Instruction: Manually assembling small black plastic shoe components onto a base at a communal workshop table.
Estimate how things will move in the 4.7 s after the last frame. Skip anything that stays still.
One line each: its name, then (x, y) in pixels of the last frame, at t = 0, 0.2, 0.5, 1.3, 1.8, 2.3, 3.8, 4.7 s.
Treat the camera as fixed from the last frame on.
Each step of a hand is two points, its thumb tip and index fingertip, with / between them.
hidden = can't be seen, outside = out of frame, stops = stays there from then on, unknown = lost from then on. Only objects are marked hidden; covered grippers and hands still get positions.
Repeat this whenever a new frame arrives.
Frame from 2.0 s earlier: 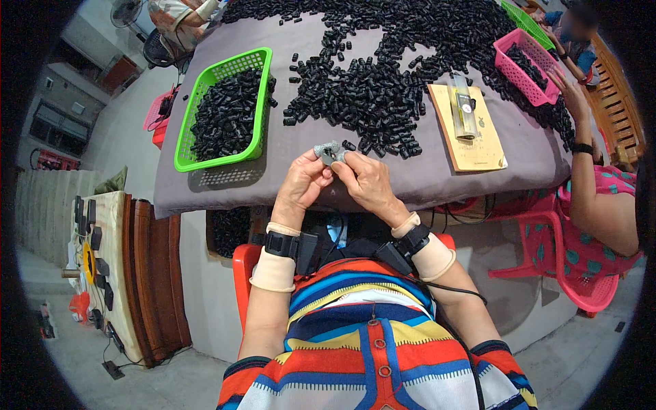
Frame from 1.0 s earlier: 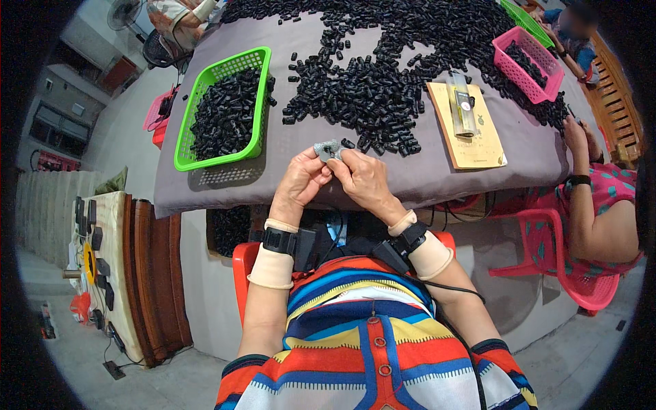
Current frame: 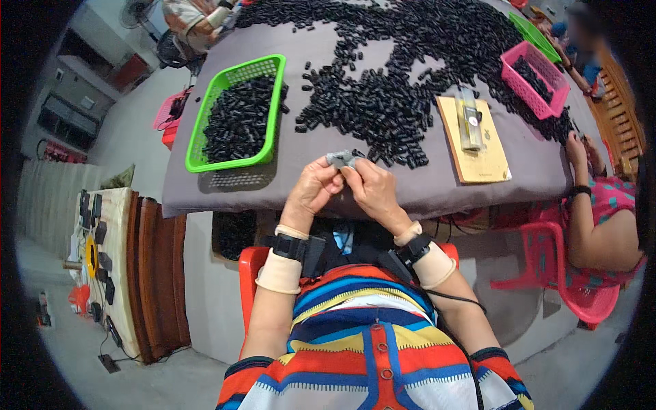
small metal trimming blade: (345, 161) (355, 157) (354, 155) (356, 152) (357, 151) (344, 161) stops
small black plastic component: (358, 154) (358, 154) (358, 155) (359, 157) (347, 159) (339, 157) stops
left hand: (337, 163)/(343, 157) (337, 163)/(341, 154) (261, 108)/(253, 100) (362, 162)/(357, 151) (345, 158)/(350, 154) (337, 159)/(342, 150) (336, 158)/(343, 155) (338, 161)/(345, 156)
right hand: (346, 169)/(356, 174) (359, 163)/(367, 173) (359, 161)/(367, 172) (380, 148)/(375, 167) (364, 157)/(368, 170) (350, 170)/(357, 174) (345, 170)/(356, 175) (344, 171)/(355, 175)

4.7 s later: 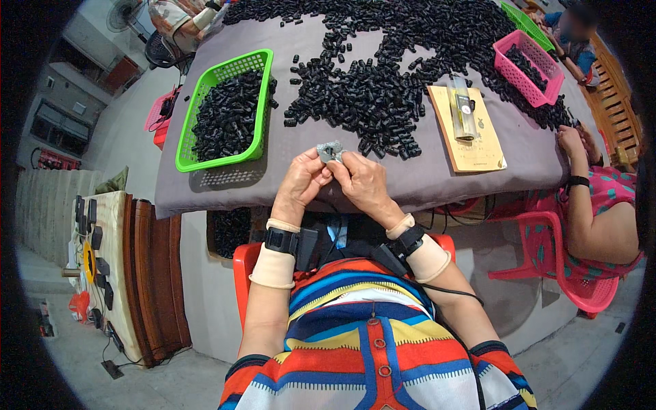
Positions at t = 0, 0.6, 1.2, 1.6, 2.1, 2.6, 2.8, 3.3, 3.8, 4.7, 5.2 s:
small metal trimming blade: (333, 155) (337, 150) (380, 132) (369, 137) (354, 144) (348, 146) (339, 155) stops
small black plastic component: hidden hidden hidden (353, 144) (347, 152) (332, 153) stops
left hand: (327, 154)/(334, 148) (318, 151)/(324, 144) (349, 144)/(347, 133) (360, 150)/(355, 141) (356, 162)/(355, 155) (328, 149)/(334, 143) stops
right hand: (333, 164)/(344, 167) (342, 158)/(353, 166) (384, 136)/(371, 153) (386, 135)/(378, 152) (359, 151)/(364, 160) (356, 152)/(363, 162) (345, 163)/(355, 167) (342, 165)/(352, 167) (341, 164)/(351, 167) stops

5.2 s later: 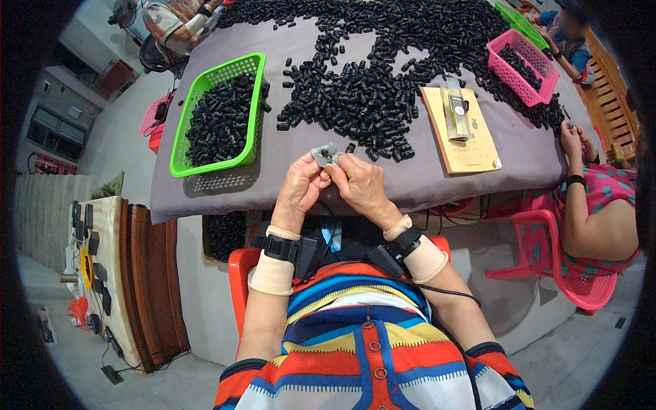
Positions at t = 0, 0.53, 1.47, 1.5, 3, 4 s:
small metal trimming blade: (329, 158) (329, 158) (347, 144) (349, 144) (338, 148) (327, 160)
small black plastic component: (325, 154) (325, 154) (291, 142) (277, 137) hidden hidden
small black plastic component: (351, 148) (351, 148) hidden hidden (326, 155) (322, 156)
left hand: (322, 155)/(328, 149) (321, 157)/(327, 152) (290, 142)/(293, 133) (275, 136)/(277, 126) (325, 158)/(328, 144) (319, 161)/(325, 147)
right hand: (329, 167)/(341, 169) (329, 168)/(341, 170) (350, 152)/(355, 162) (352, 150)/(355, 160) (347, 154)/(352, 166) (334, 167)/(345, 171)

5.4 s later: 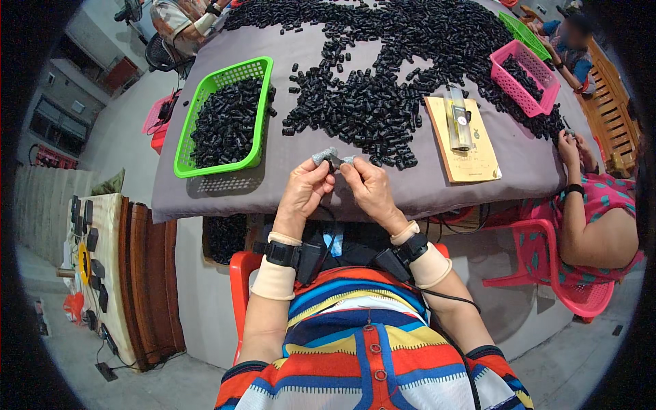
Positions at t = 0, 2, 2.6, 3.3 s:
right hand: (345, 165)/(357, 177) (340, 173)/(352, 178) (337, 176)/(347, 179) (335, 176)/(344, 179)

